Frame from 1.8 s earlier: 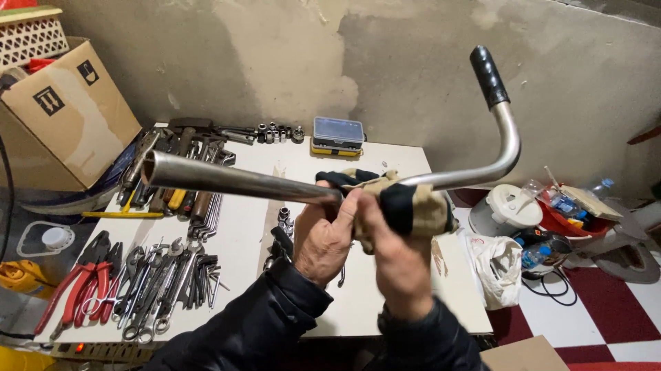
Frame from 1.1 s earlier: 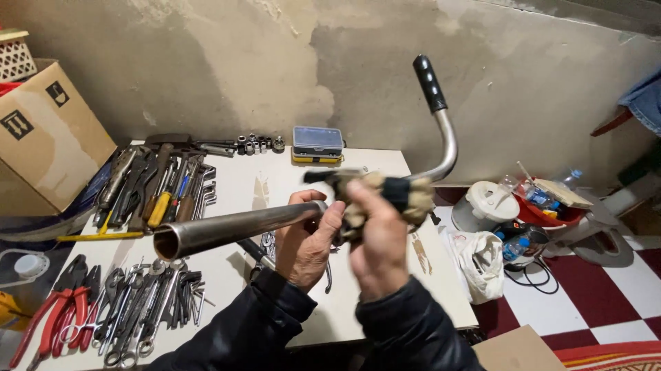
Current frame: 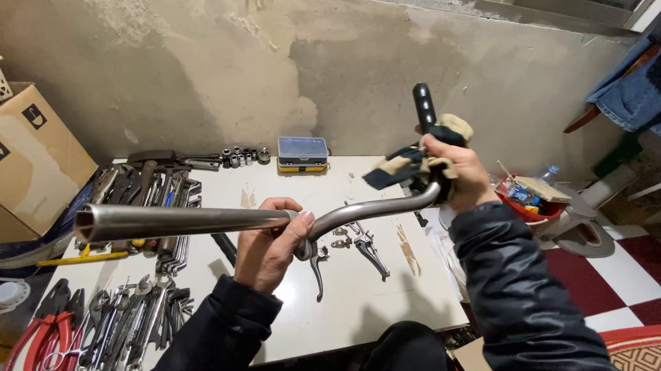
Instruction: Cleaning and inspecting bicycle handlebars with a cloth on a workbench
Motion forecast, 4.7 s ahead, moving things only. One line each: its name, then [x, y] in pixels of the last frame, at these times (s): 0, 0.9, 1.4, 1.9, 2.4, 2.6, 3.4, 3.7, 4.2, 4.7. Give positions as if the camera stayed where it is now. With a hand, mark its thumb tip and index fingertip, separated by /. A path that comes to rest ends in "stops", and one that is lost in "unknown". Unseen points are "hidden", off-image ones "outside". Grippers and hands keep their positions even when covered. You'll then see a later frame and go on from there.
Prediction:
metal bicycle handlebar with stem and black grips: [315, 230] [312, 241] [317, 241] [316, 244] [305, 246] [313, 251] [323, 252] [311, 249] [314, 250] [303, 251]
beige and black striped cloth: [423, 160] [448, 152] [450, 134] [447, 139] [451, 152] [446, 161] [456, 160] [441, 184] [459, 159] [459, 176]
left hand: [321, 213]/[312, 211] [308, 224]/[306, 221] [319, 227]/[318, 225] [314, 228]/[315, 226] [304, 229]/[305, 229] [315, 234]/[314, 234] [323, 235]/[323, 236] [311, 232]/[311, 232] [315, 234]/[316, 234] [301, 232]/[302, 232]
right hand: [419, 139]/[412, 137] [442, 136]/[433, 118] [420, 134]/[426, 129] [427, 149]/[442, 131] [451, 132]/[443, 122] [434, 162]/[441, 158] [432, 176]/[445, 173] [439, 164]/[437, 155] [435, 171]/[444, 173] [478, 143]/[459, 141]

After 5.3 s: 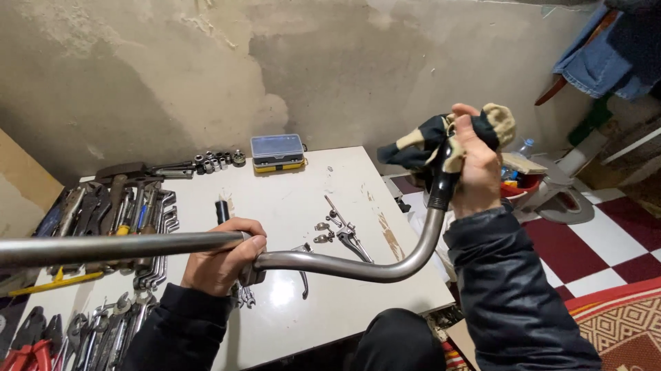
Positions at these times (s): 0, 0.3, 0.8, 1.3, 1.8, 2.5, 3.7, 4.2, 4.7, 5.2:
beige and black striped cloth: [446, 142] [455, 144] [431, 157] [424, 166] [407, 186] [416, 146] [413, 156] [434, 150] [431, 139] [401, 191]
right hand: [454, 113]/[447, 107] [436, 129]/[456, 136] [415, 141]/[424, 149] [410, 152]/[413, 161] [419, 160]/[414, 155] [427, 119]/[408, 113] [399, 151]/[408, 142] [437, 122]/[437, 121] [412, 149]/[417, 142] [393, 173]/[394, 175]

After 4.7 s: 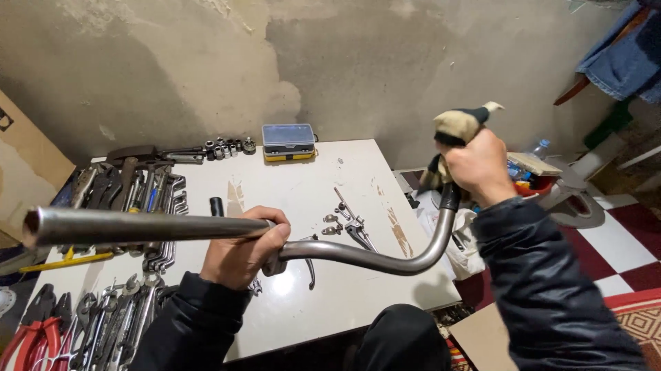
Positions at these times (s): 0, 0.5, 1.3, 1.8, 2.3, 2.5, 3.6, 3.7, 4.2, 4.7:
metal bicycle handlebar with stem and black grips: [289, 250] [287, 247] [286, 241] [284, 244] [285, 239] [286, 235] [220, 195] [225, 195] [239, 182] [246, 184]
beige and black striped cloth: [454, 136] [421, 189] [424, 185] [416, 194] [431, 172] [412, 186] [377, 273] [366, 253] [382, 234] [388, 230]
left hand: [288, 227]/[290, 226] [288, 227]/[288, 228] [284, 220]/[285, 221] [283, 223]/[286, 222] [280, 217]/[282, 217] [281, 211]/[283, 211] [198, 161]/[227, 158] [206, 161]/[233, 159] [221, 161]/[254, 153] [224, 175]/[255, 174]
right hand: [434, 146]/[440, 139] [414, 170]/[416, 172] [434, 160]/[421, 145] [419, 170]/[413, 152] [414, 157]/[414, 160] [467, 158]/[414, 153] [403, 234]/[366, 239] [396, 226]/[364, 226] [392, 216]/[386, 207] [402, 213]/[396, 206]

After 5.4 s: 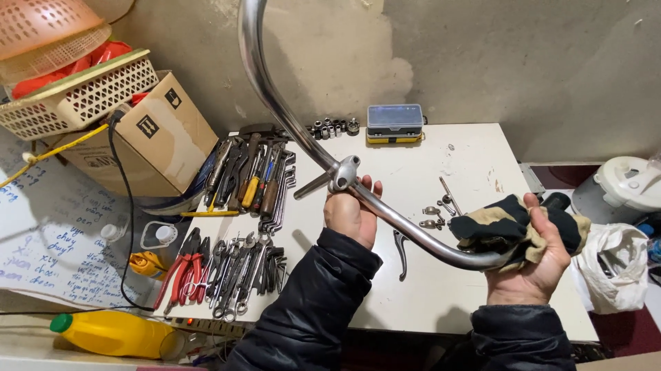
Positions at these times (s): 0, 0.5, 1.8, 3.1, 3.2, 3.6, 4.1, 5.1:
metal bicycle handlebar with stem and black grips: [344, 175] [335, 172] [345, 193] [325, 186] [326, 188] [316, 185] [325, 189] [331, 195]
beige and black striped cloth: [511, 231] [497, 228] [555, 227] [486, 204] [481, 207] [493, 196] [472, 217] [480, 209]
left hand: [348, 171]/[350, 167] [296, 174]/[336, 163] [344, 168]/[353, 159] [326, 166]/[334, 159] [331, 167]/[337, 160] [318, 163]/[326, 156] [331, 169]/[337, 164] [328, 173]/[335, 168]
right hand: [537, 212]/[531, 197] [521, 209]/[519, 197] [602, 203]/[605, 195] [484, 198]/[484, 195] [482, 216]/[483, 211] [491, 181]/[500, 172] [477, 226]/[461, 203] [478, 192]/[489, 197]

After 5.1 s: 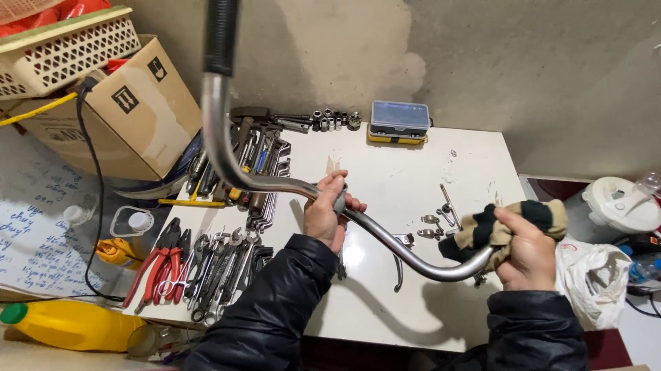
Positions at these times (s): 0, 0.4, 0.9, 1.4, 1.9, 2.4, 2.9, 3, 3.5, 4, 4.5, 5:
beige and black striped cloth: [496, 230] [499, 230] [479, 238] [472, 232] [478, 229] [486, 230] [457, 236] [462, 242] [466, 235] [458, 237] [458, 231] [478, 218]
left hand: [339, 178]/[346, 172] [338, 172]/[344, 167] [340, 172]/[343, 166] [330, 172]/[335, 167] [335, 172]/[339, 168] [339, 175]/[341, 170] [330, 175]/[332, 171] [337, 176]/[338, 172] [331, 172]/[335, 167] [336, 174]/[340, 169] [326, 171]/[334, 166] [333, 175]/[340, 170]
right hand: [496, 211]/[508, 219] [530, 206]/[525, 209] [472, 204]/[479, 215] [500, 214]/[487, 211] [494, 211]/[490, 199] [470, 208]/[475, 211] [472, 211]/[463, 212] [457, 215]/[454, 218] [490, 214]/[496, 219] [472, 211]/[473, 215] [468, 203]/[473, 214] [507, 202]/[487, 195]

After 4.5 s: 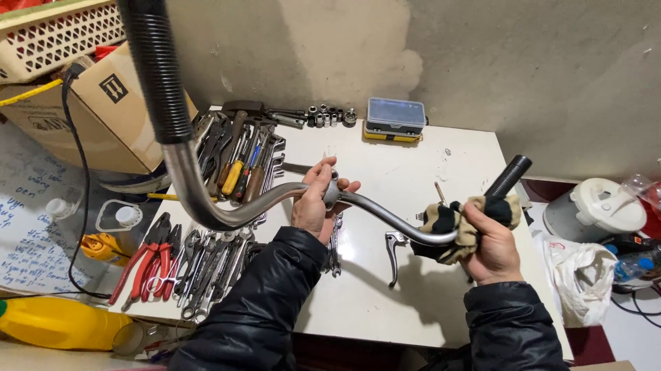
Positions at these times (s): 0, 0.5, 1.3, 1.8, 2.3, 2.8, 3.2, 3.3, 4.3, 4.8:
metal bicycle handlebar with stem and black grips: [330, 194] [338, 197] [344, 203] [350, 205] [348, 204] [347, 203] [348, 205] [350, 204] [348, 203] [343, 205]
beige and black striped cloth: [456, 227] [475, 215] [500, 218] [516, 214] [513, 218] [534, 217] [529, 218] [521, 220] [496, 219] [502, 222]
left hand: [325, 165]/[332, 161] [331, 169]/[338, 165] [340, 174]/[348, 171] [347, 179]/[352, 175] [343, 175]/[352, 173] [346, 174]/[354, 172] [349, 179]/[358, 176] [349, 177]/[358, 172] [345, 178]/[353, 173] [340, 178]/[348, 175]
right hand: [467, 199]/[472, 210] [505, 199]/[485, 191] [524, 201]/[519, 182] [487, 208]/[493, 207] [554, 202]/[537, 178] [553, 198]/[555, 183] [526, 201]/[527, 204] [505, 204]/[512, 214] [497, 200]/[495, 200] [493, 202]/[497, 206]

